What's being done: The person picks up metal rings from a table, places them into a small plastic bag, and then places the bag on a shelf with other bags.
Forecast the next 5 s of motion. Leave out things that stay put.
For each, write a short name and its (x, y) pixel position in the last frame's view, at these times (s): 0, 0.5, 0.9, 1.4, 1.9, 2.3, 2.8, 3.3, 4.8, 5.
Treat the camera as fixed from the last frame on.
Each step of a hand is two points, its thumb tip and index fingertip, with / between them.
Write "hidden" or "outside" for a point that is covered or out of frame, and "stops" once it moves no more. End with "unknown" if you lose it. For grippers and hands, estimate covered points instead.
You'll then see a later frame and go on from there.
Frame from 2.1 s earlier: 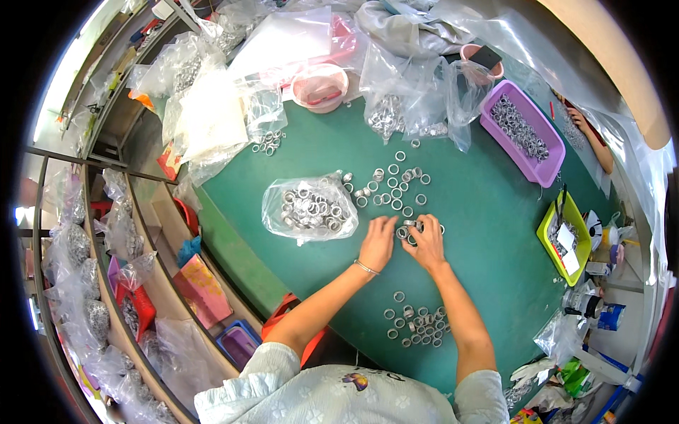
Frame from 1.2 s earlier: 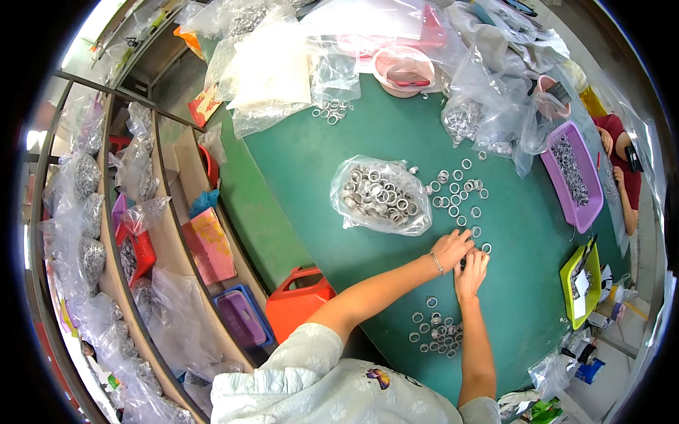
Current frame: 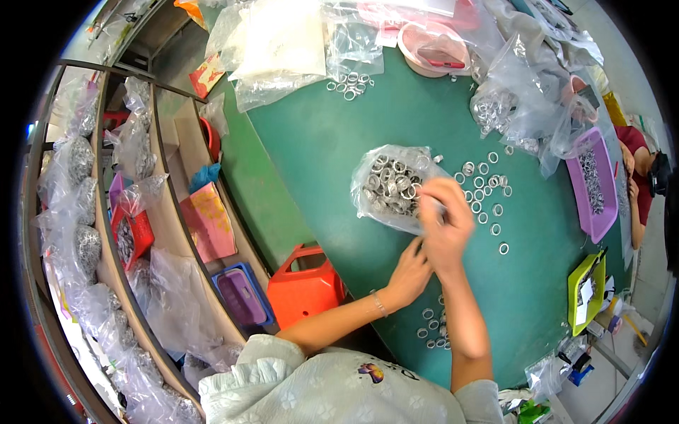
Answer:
handful of metal rings: hidden hidden hidden hidden hidden hidden hidden hidden (480, 261) (495, 260)
left hand: (436, 267)/(441, 246) (444, 254)/(453, 232) (445, 257)/(452, 248) (439, 284)/(448, 285) (414, 292)/(417, 263) (461, 216)/(473, 188) (467, 218)/(478, 198) (449, 256)/(472, 224) (425, 231)/(437, 205) (397, 214)/(410, 189)
right hand: (425, 201)/(424, 188) (502, 237)/(514, 225) (491, 253)/(496, 246) (499, 189)/(511, 172) (484, 187)/(491, 173) (480, 194)/(480, 185) (497, 182)/(499, 172) (465, 256)/(478, 219) (475, 259)/(480, 257) (489, 254)/(494, 252)

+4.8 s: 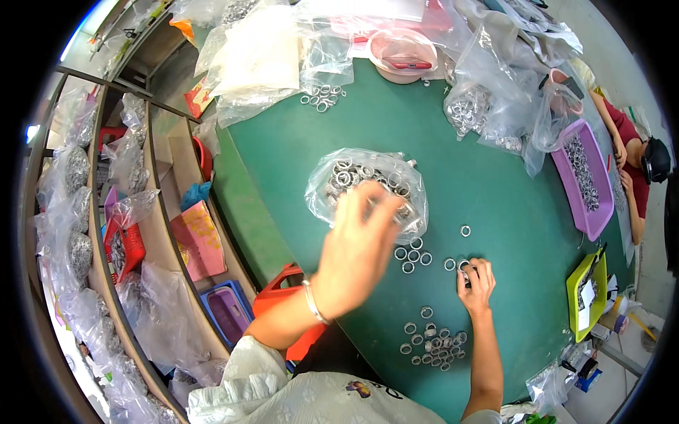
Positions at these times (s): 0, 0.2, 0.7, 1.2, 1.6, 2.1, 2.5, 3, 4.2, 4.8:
handful of metal rings: (467, 271) (483, 270) (400, 220) hidden hidden hidden hidden hidden hidden hidden
silver metal ring: (412, 163) (412, 163) (412, 163) (412, 163) (412, 163) (412, 163) (412, 163) (412, 163) (431, 178) hidden
left hand: (392, 235)/(400, 205) (359, 217)/(369, 189) (408, 274)/(414, 258) (420, 270)/(428, 252) (409, 273)/(418, 258) (403, 272)/(411, 260) (402, 272)/(414, 260) (397, 271)/(410, 260) (374, 276)/(379, 259) (348, 237)/(362, 215)
right hand: (462, 270)/(467, 266) (477, 263)/(481, 261) (386, 225)/(393, 209) (460, 276)/(469, 259) (441, 270)/(448, 256) (450, 233)/(459, 220) (425, 233)/(430, 218) (407, 236)/(408, 228) (435, 182)/(430, 172) (475, 265)/(477, 253)

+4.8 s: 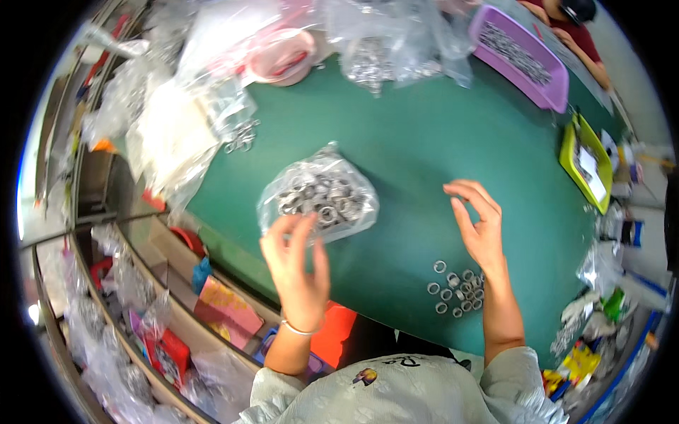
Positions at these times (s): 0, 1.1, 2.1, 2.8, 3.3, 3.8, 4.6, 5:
bunch of silver rings: hidden hidden hidden hidden hidden hidden (430, 276) (465, 319)
left hand: (318, 248)/(315, 225) (444, 283)/(458, 271) (428, 253)/(428, 242) (314, 204)/(315, 188) (304, 250)/(274, 246) (430, 294)/(437, 265) (425, 263)/(437, 265) (458, 317)/(480, 291)
right hand: (453, 205)/(448, 192) (472, 283)/(476, 269) (460, 251)/(465, 238) (376, 186)/(369, 171) (369, 197)/(375, 176) (477, 297)/(493, 268) (458, 272)/(460, 258) (469, 273)/(470, 258)

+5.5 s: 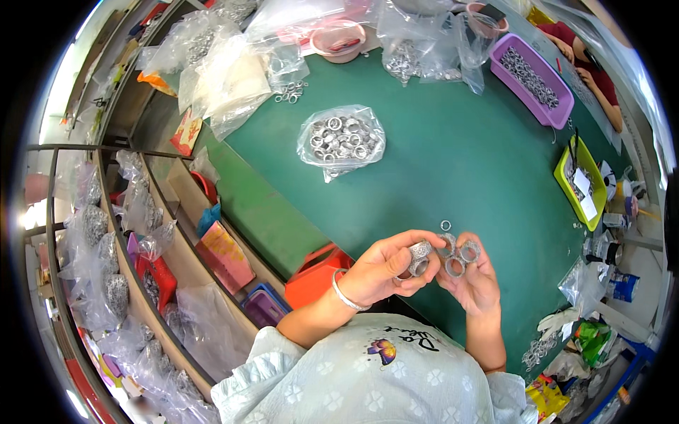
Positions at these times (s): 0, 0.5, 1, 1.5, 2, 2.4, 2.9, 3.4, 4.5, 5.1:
bunch of silver rings: (418, 260) (401, 257) (424, 277) (447, 297) (452, 316) (447, 311) (345, 138) hidden hidden hidden
bunch of silver rings: (456, 255) (450, 263) (469, 285) (488, 308) (489, 319) (483, 308) (371, 144) hidden hidden hidden
left hand: (404, 248)/(442, 240) (405, 274)/(420, 249) (415, 298)/(437, 275) (462, 340)/(458, 296) (471, 353)/(459, 309) (469, 344)/(456, 299) (355, 148)/(342, 132) (405, 255)/(414, 232) (436, 281)/(449, 271) (448, 251)/(461, 257)
right hand: (474, 264)/(455, 242) (470, 278)/(450, 245) (481, 307)/(469, 266) (487, 331)/(480, 288) (483, 341)/(478, 296) (468, 329)/(479, 283) (368, 155)/(370, 135) (436, 242)/(440, 222) (453, 278)/(471, 260) (480, 266)/(481, 263)

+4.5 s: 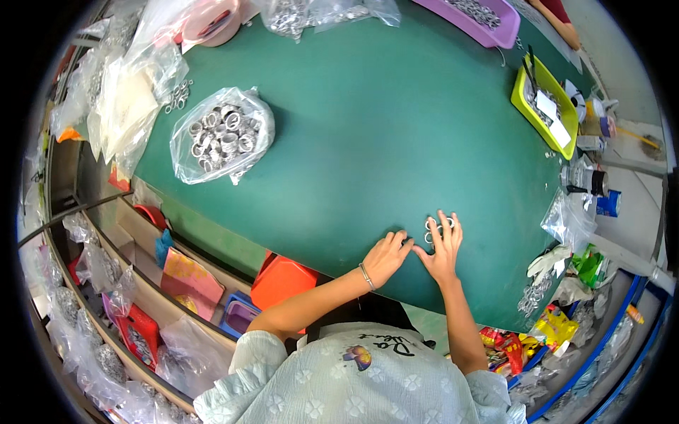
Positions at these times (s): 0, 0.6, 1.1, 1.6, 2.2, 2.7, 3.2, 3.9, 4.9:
handful of metal rings: (403, 240) (397, 243) (408, 246) (304, 208) hidden hidden hidden hidden hidden
patterned silver ring: hidden hidden hidden hidden hidden (221, 129) (204, 171) (212, 177) hidden
left hand: (397, 254)/(409, 241) (400, 222)/(418, 225) (409, 220)/(421, 226) (288, 182)/(299, 178) (196, 170)/(186, 157) (204, 161)/(183, 149) (204, 188)/(191, 157) (198, 194)/(184, 166) (185, 166)/(184, 172)
right hand: (416, 245)/(432, 222) (444, 227)/(445, 224) (433, 253)/(448, 237) (410, 233)/(420, 222) (263, 132)/(258, 118) (225, 130)/(229, 117) (214, 180)/(209, 161) (220, 187)/(214, 165) (286, 119)/(292, 125)

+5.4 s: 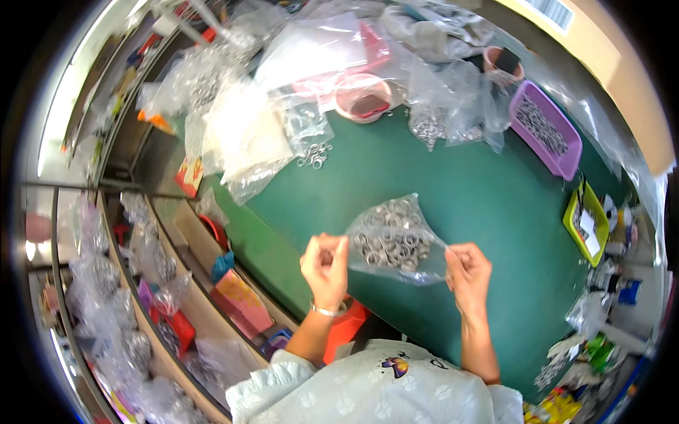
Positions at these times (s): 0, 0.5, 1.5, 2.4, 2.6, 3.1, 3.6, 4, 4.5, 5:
clear plastic bag of metal rings: (394, 242) (463, 316) outside outside outside outside outside outside outside outside
left hand: (346, 240)/(343, 245) (429, 312)/(422, 313) outside outside outside outside outside outside outside outside
right hand: (449, 251)/(449, 255) (479, 335)/(478, 337) outside outside outside outside outside outside outside outside

